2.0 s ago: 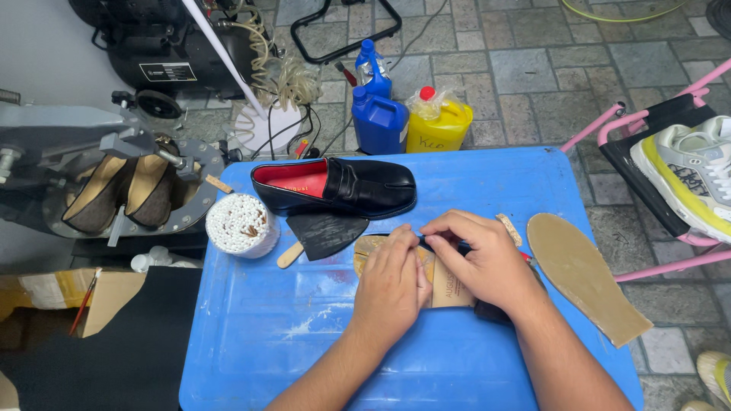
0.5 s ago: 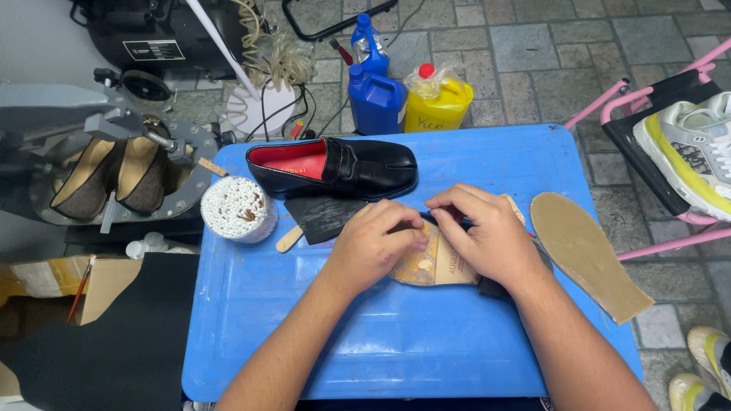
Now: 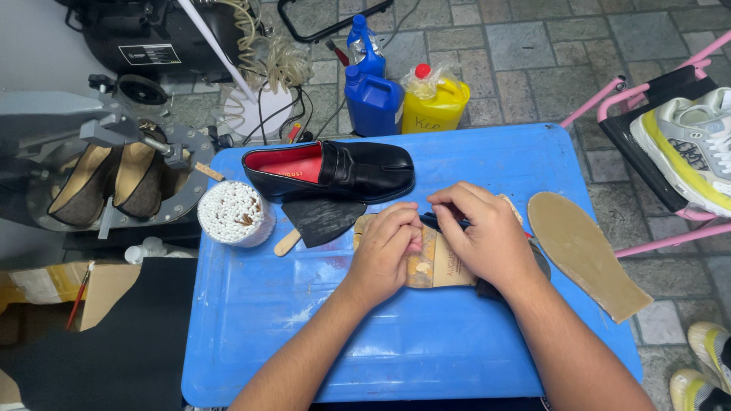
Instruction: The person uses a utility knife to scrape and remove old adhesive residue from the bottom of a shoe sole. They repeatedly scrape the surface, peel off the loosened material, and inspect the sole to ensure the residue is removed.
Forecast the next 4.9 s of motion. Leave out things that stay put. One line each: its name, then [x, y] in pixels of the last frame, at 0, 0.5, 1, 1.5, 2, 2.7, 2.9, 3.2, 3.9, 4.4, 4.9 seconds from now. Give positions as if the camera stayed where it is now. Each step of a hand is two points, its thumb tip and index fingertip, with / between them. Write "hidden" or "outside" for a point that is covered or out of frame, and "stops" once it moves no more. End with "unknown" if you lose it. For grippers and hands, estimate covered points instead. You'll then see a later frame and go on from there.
left hand: [417, 244]/[416, 238] [420, 262]/[419, 241] [424, 258]/[422, 250] [427, 255]/[421, 244] [436, 242]/[425, 233] [388, 236]/[384, 232] [413, 248]/[405, 240] [422, 254]/[413, 247] [417, 240]/[409, 242] [420, 253]/[407, 237] [421, 242]/[413, 248]
right hand: [438, 207]/[435, 201] [438, 209]/[434, 201] [436, 213]/[434, 205] [438, 211]/[436, 204] [437, 213]/[435, 205] [439, 210]/[436, 202] [440, 212]/[436, 203] [444, 235]/[432, 216] [444, 233]/[432, 213] stops

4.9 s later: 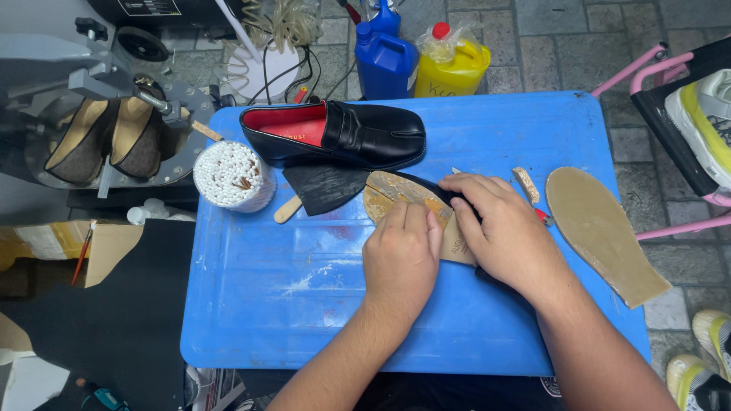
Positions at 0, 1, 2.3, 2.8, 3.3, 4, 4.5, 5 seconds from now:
black loafer with worn tan sole: [452, 232] [450, 231] [449, 227] [459, 235] [450, 209] [442, 211] [438, 213] [447, 211]
left hand: [432, 216]/[423, 221] [392, 197]/[386, 195] [418, 245]/[416, 232] [429, 211]/[422, 193] [383, 187]/[387, 190] [396, 260]/[403, 247] [403, 259]/[402, 243] [411, 266]/[410, 259]
right hand: [456, 203]/[446, 184] [456, 201]/[446, 183] [455, 198]/[443, 180] [450, 209]/[443, 195] [467, 178]/[470, 162] [471, 172]/[470, 160] stops

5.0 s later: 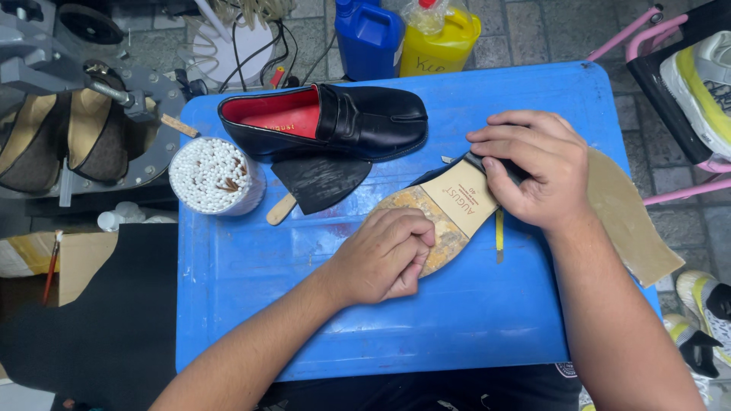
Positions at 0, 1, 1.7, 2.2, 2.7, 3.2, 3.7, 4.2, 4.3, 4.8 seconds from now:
black loafer with worn tan sole: [457, 202] [440, 170] [457, 153] [452, 153] [454, 155] [455, 154] [454, 153] [450, 160] stops
left hand: [418, 263]/[418, 257] [462, 256]/[460, 248] [493, 236]/[488, 208] [484, 214]/[487, 205] [480, 228]/[474, 220] [484, 224]/[472, 217] [483, 228]/[480, 218] [478, 235]/[478, 230] [478, 236]/[477, 232] [480, 230]/[480, 229]
right hand: [488, 158]/[481, 150] [427, 73]/[419, 61] [502, 164]/[487, 140] [501, 179]/[491, 148] [507, 167]/[492, 150] [511, 164]/[493, 148] [505, 162]/[490, 149] [482, 174]/[489, 146] [471, 184]/[488, 144] [470, 179]/[487, 136]

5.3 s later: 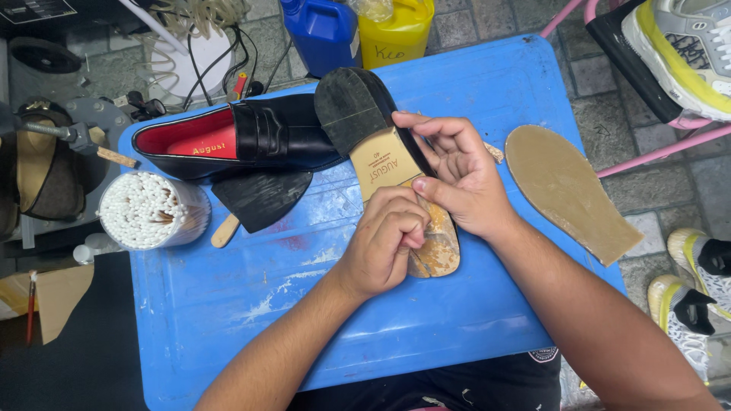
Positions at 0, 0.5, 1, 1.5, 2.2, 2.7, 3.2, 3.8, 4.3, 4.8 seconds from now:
left hand: [416, 231]/[417, 233] [444, 242]/[454, 215] [438, 241]/[440, 231] [429, 241]/[428, 239] [439, 245]/[409, 239] [425, 240]/[409, 243] [423, 250]/[406, 226] [413, 230]/[401, 226] [383, 212]/[378, 204] [418, 237]/[427, 225]
right hand: [415, 182]/[421, 134] [424, 177]/[430, 130] [422, 179]/[428, 132] [419, 178]/[430, 134] [426, 178]/[429, 143] [427, 183]/[422, 151] [427, 183]/[422, 151] [425, 183]/[416, 156] [428, 186]/[415, 157] [433, 185]/[429, 145]

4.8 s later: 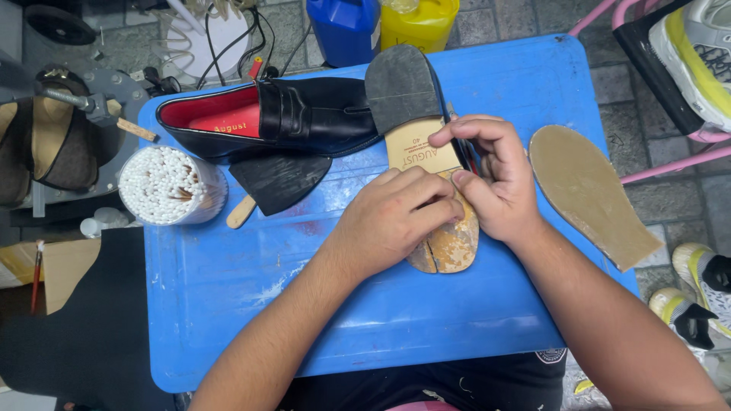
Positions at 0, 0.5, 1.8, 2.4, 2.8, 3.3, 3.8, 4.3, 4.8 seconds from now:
black loafer with worn tan sole: [421, 159] [424, 166] [356, 241] [361, 228] stops
left hand: [442, 225]/[452, 214] [456, 226]/[460, 204] [392, 221]/[384, 193] [395, 200]/[381, 178] [395, 199]/[379, 179] [394, 198]/[377, 173] [395, 199]/[379, 174] [393, 202]/[379, 180] [408, 210]/[408, 196]
right hand: [459, 174]/[460, 132] [459, 175]/[470, 119] [423, 218]/[419, 198] [430, 193]/[411, 176] [430, 201]/[436, 177] [423, 211]/[401, 187] [421, 191]/[419, 176] [456, 176]/[462, 165] [433, 188]/[420, 174]

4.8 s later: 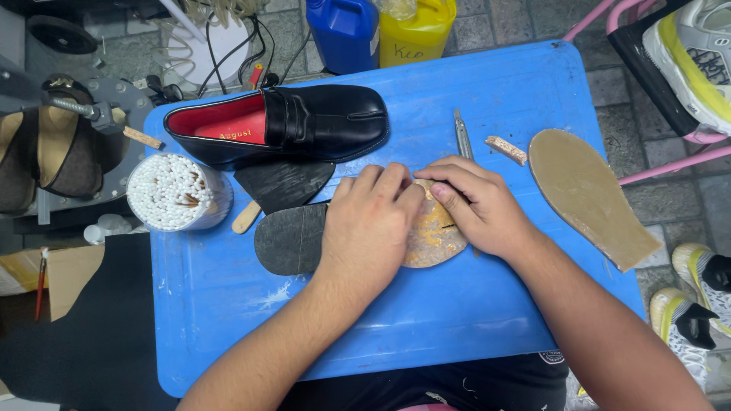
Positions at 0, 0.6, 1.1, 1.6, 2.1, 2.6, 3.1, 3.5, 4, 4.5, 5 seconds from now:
left hand: [411, 211]/[411, 198] [425, 219]/[429, 183] [432, 209]/[423, 180] [421, 199]/[416, 195] [455, 233]/[440, 208] [444, 216]/[439, 206] [405, 264]/[397, 152] [403, 281]/[388, 173] [402, 283]/[390, 183] [403, 282]/[388, 187] [403, 280]/[391, 189]
right hand: [436, 189]/[423, 176] [440, 189]/[426, 178] [437, 188]/[427, 178] [433, 189]/[425, 179] [435, 192]/[432, 186] [439, 191]/[432, 183] [431, 225]/[423, 199] [425, 215]/[424, 205] [435, 217]/[425, 208] [430, 224]/[418, 202] [436, 215]/[425, 214]

